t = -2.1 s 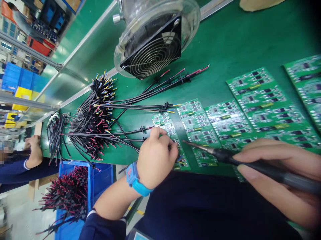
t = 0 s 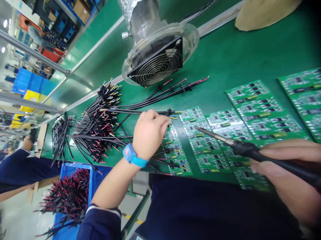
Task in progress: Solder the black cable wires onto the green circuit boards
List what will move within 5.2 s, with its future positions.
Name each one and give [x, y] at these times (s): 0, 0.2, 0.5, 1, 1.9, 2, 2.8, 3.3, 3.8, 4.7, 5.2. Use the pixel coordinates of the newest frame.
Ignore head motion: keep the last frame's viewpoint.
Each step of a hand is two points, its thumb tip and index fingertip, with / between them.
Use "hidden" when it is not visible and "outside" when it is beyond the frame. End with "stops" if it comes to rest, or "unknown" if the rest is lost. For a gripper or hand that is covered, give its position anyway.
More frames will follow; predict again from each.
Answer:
soldering iron: hidden hidden [255, 161] [237, 160] [246, 156] [243, 154] [231, 154] [232, 149] [232, 150] [236, 153] [244, 149]
black cable with yellow and blue leads: [138, 113] [139, 114] [140, 123] [139, 133] stops
left hand: [171, 124]/[169, 121] [174, 118]/[170, 115] [174, 128]/[170, 125] [173, 139]/[172, 139] [172, 139]/[172, 140] [173, 139]/[172, 140] [172, 136]/[170, 138] [173, 136]/[171, 137] [172, 134]/[170, 135] [169, 134]/[169, 136] [170, 133]/[168, 137]

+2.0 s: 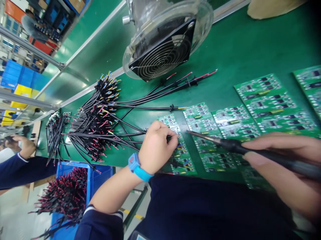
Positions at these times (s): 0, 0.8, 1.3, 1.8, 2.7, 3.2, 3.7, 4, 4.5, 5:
soldering iron: [253, 153] [241, 152] [242, 148] [242, 149] [246, 152] [257, 147] [282, 140] [280, 140] [245, 137] [245, 135]
black cable with yellow and blue leads: [140, 131] [140, 132] [140, 132] [141, 131] [141, 130] [141, 131] [134, 131] stops
black cable with yellow and blue leads: [144, 108] [144, 108] [144, 108] [144, 108] [144, 108] [144, 108] [144, 108] [140, 109] [134, 122] [135, 121]
left hand: [176, 136]/[175, 138] [176, 134]/[173, 136] [176, 134]/[174, 135] [176, 131]/[173, 132] [172, 131]/[172, 134] [172, 130]/[170, 134] [176, 116]/[173, 108] [181, 107]/[179, 108] [169, 123]/[168, 121] [169, 123]/[170, 123]
right hand: [244, 155]/[240, 147] [230, 153]/[223, 144] [209, 143]/[216, 135] [207, 142]/[214, 133] [218, 144]/[220, 137] [231, 146]/[234, 137] [274, 140]/[269, 134] [274, 140]/[264, 131] [225, 134]/[218, 128] unknown

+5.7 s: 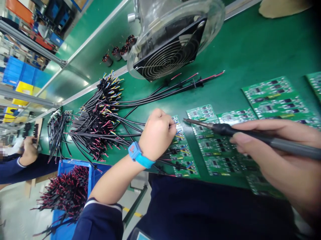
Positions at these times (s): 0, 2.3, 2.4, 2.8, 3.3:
soldering iron: [253, 137] hidden [243, 133] [261, 131] hidden
left hand: [173, 125]/[172, 127] [172, 119]/[170, 124] [172, 119]/[169, 123] [173, 120]/[165, 127] [172, 118]/[165, 122]

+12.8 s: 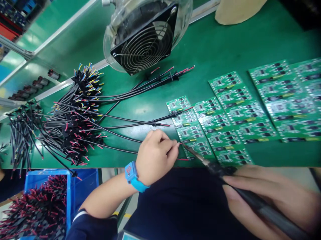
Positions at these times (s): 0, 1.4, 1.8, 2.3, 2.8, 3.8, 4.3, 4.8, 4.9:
soldering iron: [246, 195] hidden [256, 177] [235, 170] [234, 167] [238, 169] [248, 161] [259, 152] [251, 150]
black cable with red leads: [134, 140] [143, 145] stops
black cable with red leads: [128, 125] [128, 125] [128, 127] [132, 129] [131, 129] [132, 130] [120, 131] stops
black cable with red leads: [145, 122] [145, 122] [145, 122] [145, 122] [145, 122] [145, 122] [145, 122] [135, 111] [135, 113]
left hand: [178, 146]/[176, 145] [174, 135]/[170, 132] [167, 125]/[164, 122] [171, 127]/[168, 127] [170, 127]/[167, 127] [172, 132]/[169, 132] [181, 121]/[175, 117] [170, 100]/[169, 96] [166, 103]/[166, 105]

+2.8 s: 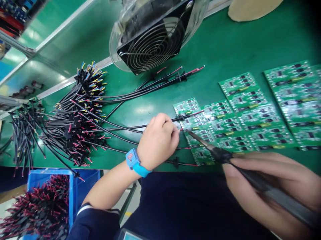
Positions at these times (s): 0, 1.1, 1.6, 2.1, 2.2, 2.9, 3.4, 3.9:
soldering iron: [251, 177] [255, 180] [267, 172] [282, 164] [271, 160] [240, 149] [233, 149] [244, 151]
black cable with red leads: [136, 131] [137, 132] [124, 133] stops
black cable with red leads: [143, 126] [143, 126] [143, 126] [141, 113] [140, 115] [137, 129] stops
left hand: [178, 130]/[173, 130] [180, 135]/[175, 135] [191, 125]/[183, 120] [180, 102]/[178, 98] [175, 106]/[173, 107] [171, 118]/[168, 121] stops
right hand: [216, 168]/[220, 159] [235, 177]/[235, 168] unknown

